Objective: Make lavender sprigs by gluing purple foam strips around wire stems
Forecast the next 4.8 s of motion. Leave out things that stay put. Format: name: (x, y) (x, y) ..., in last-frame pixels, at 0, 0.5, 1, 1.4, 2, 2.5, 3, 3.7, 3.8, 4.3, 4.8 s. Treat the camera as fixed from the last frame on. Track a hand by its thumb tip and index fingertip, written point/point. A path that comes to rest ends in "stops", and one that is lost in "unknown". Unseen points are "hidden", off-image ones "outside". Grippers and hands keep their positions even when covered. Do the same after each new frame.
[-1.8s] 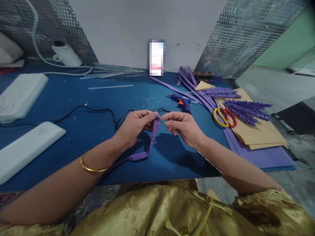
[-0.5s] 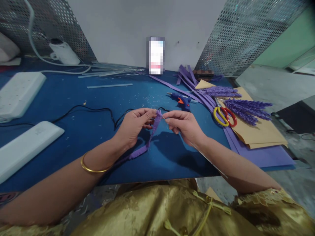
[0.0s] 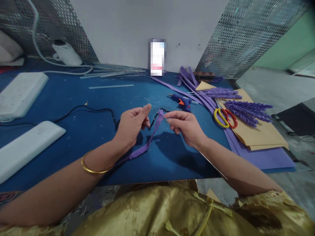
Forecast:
fringed purple foam strip: (148, 145) (148, 149) (148, 149) (149, 149) (149, 148) (148, 148) (150, 150) (148, 150) (148, 150) (144, 147) (126, 141)
thin wire stem: (194, 147) (190, 147) (189, 143) (189, 143) (190, 148) (191, 148) (191, 149) (194, 146) (194, 146) (193, 137) (172, 103)
blue hot glue gun: (182, 100) (182, 100) (182, 100) (182, 100) (182, 100) (182, 100) (182, 100) (182, 100) (182, 100) (191, 91) (229, 80)
left hand: (155, 108)/(152, 119) (163, 120)/(161, 122) (164, 120)/(159, 124) (161, 118)/(158, 125) (166, 119)/(162, 122) (164, 115)/(161, 119) (163, 117)/(160, 120) (163, 117)/(160, 119) (163, 119)/(160, 119) (157, 112)/(155, 113) (135, 97)/(133, 99)
right hand: (167, 121)/(164, 118) (167, 121)/(163, 119) (168, 123)/(161, 121) (166, 124)/(160, 120) (165, 123)/(163, 121) (165, 122)/(164, 120) (163, 125)/(161, 123) (180, 103)/(180, 108) (186, 99)/(191, 104) (188, 99)/(191, 101) (215, 83)/(211, 88)

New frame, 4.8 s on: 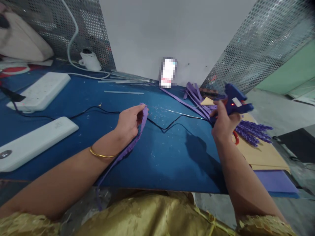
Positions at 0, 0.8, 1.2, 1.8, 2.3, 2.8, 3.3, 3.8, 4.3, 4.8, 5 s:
fringed purple foam strip: (133, 144) (144, 146) (145, 145) (145, 146) (145, 146) (144, 148) (144, 148) (143, 148) stops
thin wire stem: (180, 113) (182, 128) (178, 125) (172, 122) (167, 118) stops
blue hot glue gun: (234, 102) (180, 127) (180, 127) (180, 128) (179, 128) (179, 129) stops
left hand: (147, 105)/(145, 106) (158, 112)/(156, 112) (159, 112)/(157, 112) (159, 112)/(157, 112) (159, 112)/(157, 112) (158, 112)/(156, 112) (156, 111)/(156, 111) (156, 111)/(155, 110) stops
right hand: (221, 101)/(217, 105) (170, 136)/(176, 136) (170, 135)/(177, 136) (170, 134)/(179, 137) (170, 135)/(180, 138) (169, 136)/(181, 139) (169, 136)/(182, 140) stops

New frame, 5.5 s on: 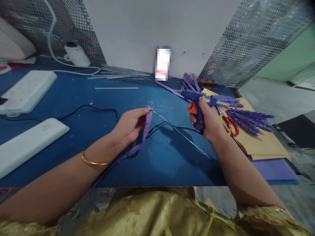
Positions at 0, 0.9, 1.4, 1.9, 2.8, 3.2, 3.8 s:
fringed purple foam strip: (139, 146) (142, 145) (141, 126) (143, 125) (146, 126) (149, 129) (153, 132)
thin wire stem: (183, 134) (186, 141) (190, 126) (189, 123) (198, 121) (208, 120) (199, 121)
blue hot glue gun: (196, 100) (175, 98) stops
left hand: (152, 110)/(150, 109) (165, 109)/(161, 111) (173, 80)/(168, 84) (169, 84)/(168, 93) (173, 87)/(170, 93) (173, 97)/(170, 99) (171, 88)/(169, 95)
right hand: (199, 97)/(188, 108) (177, 110)/(174, 113) (169, 89)/(171, 95) (167, 96)/(170, 100) (173, 89)/(174, 90) (184, 81)/(185, 80) (173, 91)/(172, 91)

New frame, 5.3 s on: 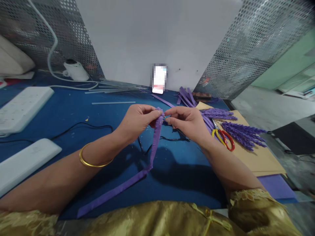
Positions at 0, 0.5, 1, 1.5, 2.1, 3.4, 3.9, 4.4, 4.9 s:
fringed purple foam strip: (151, 165) (149, 162) (150, 164) (150, 163) (145, 161) (145, 161) (144, 161) (142, 161) (144, 165)
thin wire stem: (192, 142) (193, 141) hidden hidden hidden (186, 137) (186, 138) (191, 146) (190, 144)
left hand: (165, 113)/(161, 120) (167, 112)/(162, 115) (167, 111)/(162, 114) (167, 113)/(161, 114) (167, 110)/(165, 116) (161, 110)/(161, 119) (160, 111)/(156, 123) (163, 111)/(161, 118) (167, 111)/(160, 116)

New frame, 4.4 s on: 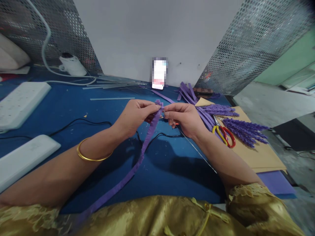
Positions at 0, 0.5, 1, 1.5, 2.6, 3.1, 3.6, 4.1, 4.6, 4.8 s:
fringed purple foam strip: (141, 157) (143, 162) (141, 156) (141, 156) (135, 157) (132, 158) (135, 158) stops
thin wire stem: (191, 143) (190, 141) (191, 139) (191, 132) (187, 142) (187, 141) (187, 142) hidden hidden hidden
right hand: (164, 116)/(163, 112) (164, 117)/(162, 114) (164, 114)/(164, 111) (169, 110)/(164, 110) (164, 115)/(163, 112) (164, 115)/(162, 114) (165, 113)/(165, 111) (170, 111)/(165, 113) (166, 113)/(158, 109) (165, 114)/(157, 109)

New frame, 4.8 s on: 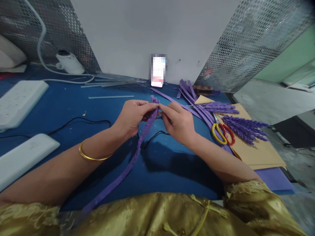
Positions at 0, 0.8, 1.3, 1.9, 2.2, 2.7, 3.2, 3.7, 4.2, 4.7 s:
fringed purple foam strip: (135, 156) (134, 154) (134, 155) (133, 156) (136, 156) (136, 156) (136, 156) (136, 158) (135, 165) (131, 160)
thin wire stem: hidden (180, 139) (180, 140) (182, 139) (183, 139) (183, 139) (184, 139) (182, 138) (184, 155) (173, 151)
blue hot glue gun: (169, 118) (169, 118) (169, 118) (169, 118) (169, 118) (169, 118) (169, 118) (169, 118) (181, 120) (189, 113)
left hand: (161, 104)/(158, 111) (163, 98)/(159, 110) (164, 103)/(160, 108) (161, 98)/(158, 106) (162, 97)/(159, 107) (164, 102)/(160, 107) (163, 98)/(161, 106) (162, 103)/(161, 108) (167, 115)/(167, 120) (152, 120)/(151, 124)
right hand: (164, 112)/(156, 107) (157, 111)/(165, 110) (156, 114)/(164, 110) (156, 116)/(163, 110) (158, 114)/(165, 109) (157, 113)/(165, 109) (159, 113)/(165, 109) (160, 110)/(166, 110) (179, 113)/(186, 124) (183, 115)/(185, 115)

